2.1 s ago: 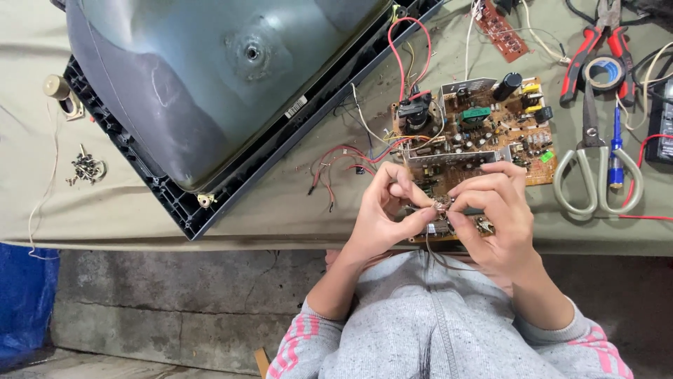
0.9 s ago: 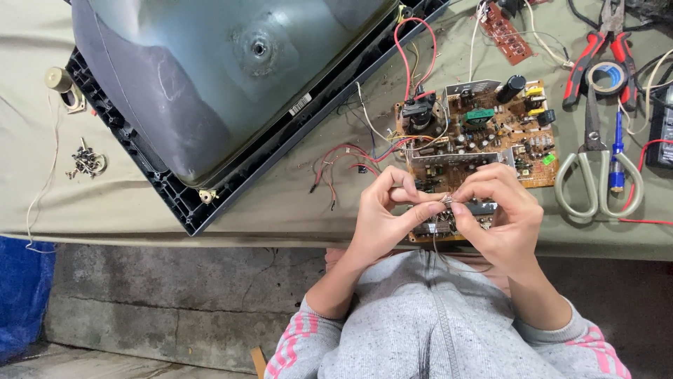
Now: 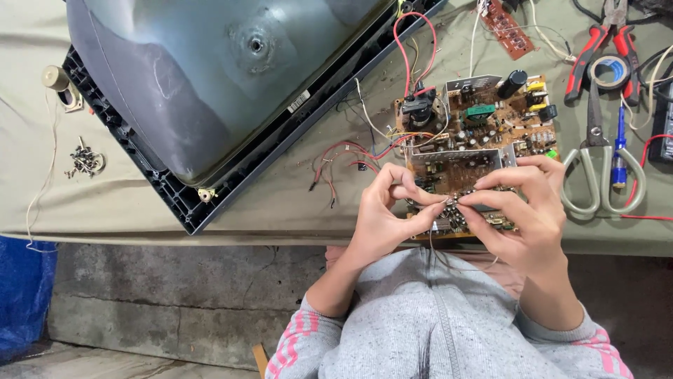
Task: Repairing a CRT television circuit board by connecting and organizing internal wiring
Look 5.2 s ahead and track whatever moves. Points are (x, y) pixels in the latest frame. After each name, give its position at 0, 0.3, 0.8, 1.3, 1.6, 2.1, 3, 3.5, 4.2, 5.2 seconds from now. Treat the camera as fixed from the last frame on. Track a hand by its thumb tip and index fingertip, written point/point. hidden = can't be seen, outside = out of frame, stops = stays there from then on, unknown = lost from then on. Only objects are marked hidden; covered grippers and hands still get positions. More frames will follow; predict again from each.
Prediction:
left hand: (440, 207)/(409, 192) (443, 208)/(408, 195) (441, 205)/(410, 189) (445, 204)/(414, 200) (438, 199)/(404, 194) (433, 202)/(397, 193) (434, 202)/(399, 192) (440, 201)/(401, 197) (435, 205)/(397, 198) (442, 206)/(406, 205)
right hand: (460, 201)/(464, 200) (462, 203)/(465, 204) (460, 204)/(472, 208) (458, 197)/(459, 205) (463, 210)/(454, 220) (452, 198)/(448, 205) (447, 196)/(455, 198) (451, 202)/(445, 209) (452, 198)/(460, 202) (455, 193)/(458, 201)

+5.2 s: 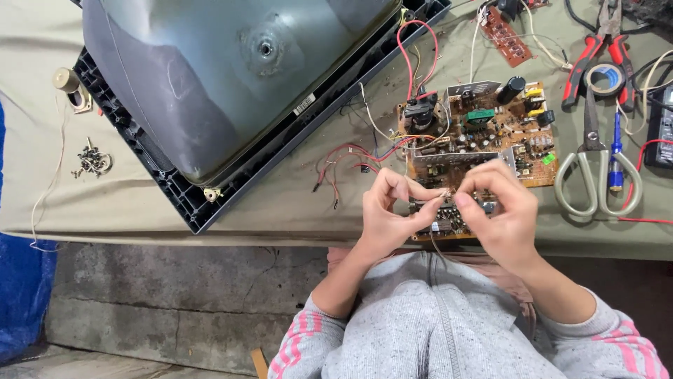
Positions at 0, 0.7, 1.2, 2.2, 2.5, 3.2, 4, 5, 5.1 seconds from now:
left hand: (445, 202)/(410, 201) (438, 200)/(401, 199) (435, 198)/(401, 195) (434, 201)/(395, 194) (438, 203)/(399, 196) (434, 200)/(396, 193) (441, 205)/(403, 200) (444, 203)/(406, 200) (448, 202)/(412, 200)
right hand: (458, 191)/(460, 198) (447, 197)/(452, 193) (477, 199)/(464, 218) (473, 196)/(480, 194) (459, 197)/(464, 197) (472, 199)/(477, 200) (463, 202)/(459, 206) (460, 203)/(465, 215) (469, 204)/(452, 205)

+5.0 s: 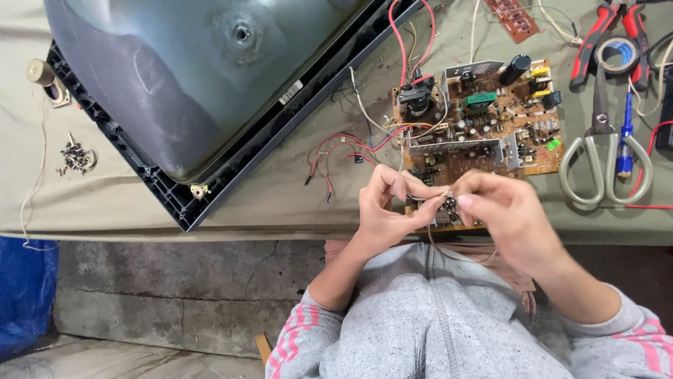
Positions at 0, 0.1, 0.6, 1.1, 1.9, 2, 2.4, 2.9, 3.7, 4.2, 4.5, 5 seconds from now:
left hand: (440, 201)/(398, 199) (444, 200)/(405, 199) (440, 195)/(401, 184) (436, 196)/(398, 187) (439, 206)/(395, 200) (439, 204)/(396, 199) (436, 201)/(394, 201) (438, 205)/(395, 205) (439, 206)/(393, 199) (442, 201)/(409, 206) (437, 199)/(392, 198) (439, 201)/(395, 205)
right hand: (457, 200)/(463, 211) (467, 200)/(449, 201) (467, 201)/(475, 198) (458, 202)/(454, 196) (464, 197)/(462, 197) (462, 193)/(462, 196) (451, 204)/(451, 203) (461, 196)/(461, 202) (453, 201)/(458, 202) (460, 197)/(451, 201) (464, 196)/(468, 194) (450, 192)/(458, 197)

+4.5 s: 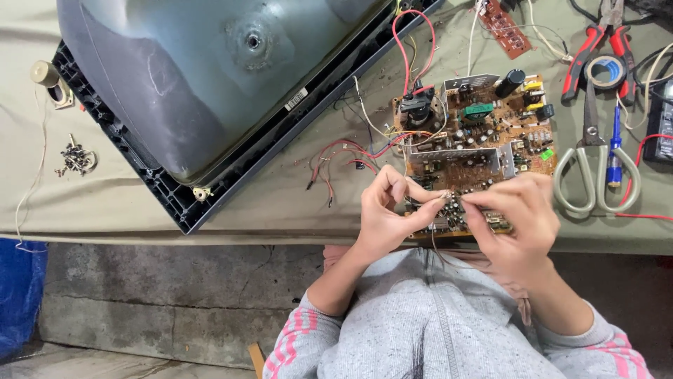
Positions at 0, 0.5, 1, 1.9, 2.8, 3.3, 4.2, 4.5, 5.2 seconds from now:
left hand: (441, 201)/(397, 201) (442, 203)/(399, 207) (445, 202)/(409, 203) (444, 208)/(399, 204) (450, 208)/(415, 212) (449, 201)/(431, 213) (444, 205)/(397, 200) stops
right hand: (465, 199)/(469, 198) (453, 195)/(460, 200) (458, 196)/(451, 201) (457, 204)/(466, 202) (455, 201)/(463, 201) (467, 196)/(461, 200) (458, 207)/(455, 204) (459, 196)/(460, 202) (459, 206)/(464, 210)

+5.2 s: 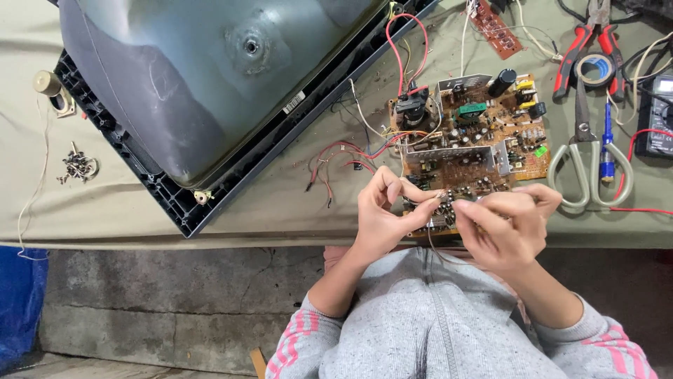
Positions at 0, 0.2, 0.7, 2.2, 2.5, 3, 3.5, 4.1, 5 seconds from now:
thin brown and white wires with stripped ends: (439, 197) (441, 199) (441, 197) (444, 194) (447, 195) (450, 198) (448, 197) (455, 197) (434, 192)
left hand: (437, 200)/(398, 201) (436, 204)/(398, 202) (440, 203)/(402, 205) (440, 196)/(398, 194) (441, 199)/(401, 194) (444, 204)/(404, 198) (445, 201)/(402, 205) (452, 206)/(417, 215) (437, 199)/(397, 186)
right hand: (455, 201)/(460, 205) (450, 194)/(453, 202) (447, 196)/(453, 196) (464, 193)/(468, 193) (459, 194)/(465, 197) (459, 194)/(463, 197) (460, 196)/(463, 199) (462, 199)/(462, 204) (429, 221)/(433, 204)

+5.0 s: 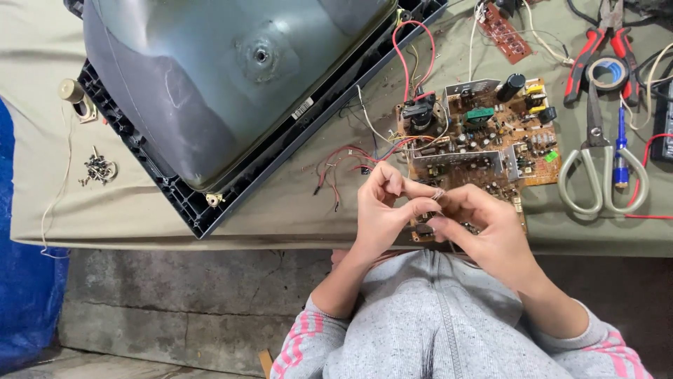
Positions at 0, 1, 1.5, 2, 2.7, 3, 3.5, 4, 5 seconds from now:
thin brown and white wires with stripped ends: (437, 197) (444, 201) (446, 198) (445, 202) (443, 205) (445, 202) (449, 193) (444, 190) (454, 193)
left hand: (440, 203)/(400, 191) (436, 203)/(398, 189) (436, 197)/(402, 187) (436, 203)/(407, 186) (435, 206)/(412, 179) (438, 203)/(419, 175) (447, 199)/(444, 185) (439, 193)/(440, 189) (448, 194)/(449, 191)
right hand: (433, 225)/(436, 209) (455, 201)/(455, 202) (458, 198)/(460, 200) (457, 203)/(459, 205) (455, 206)/(453, 209) (454, 204)/(454, 207) (463, 196)/(464, 196) (455, 193)/(466, 190) (466, 191)/(465, 193)

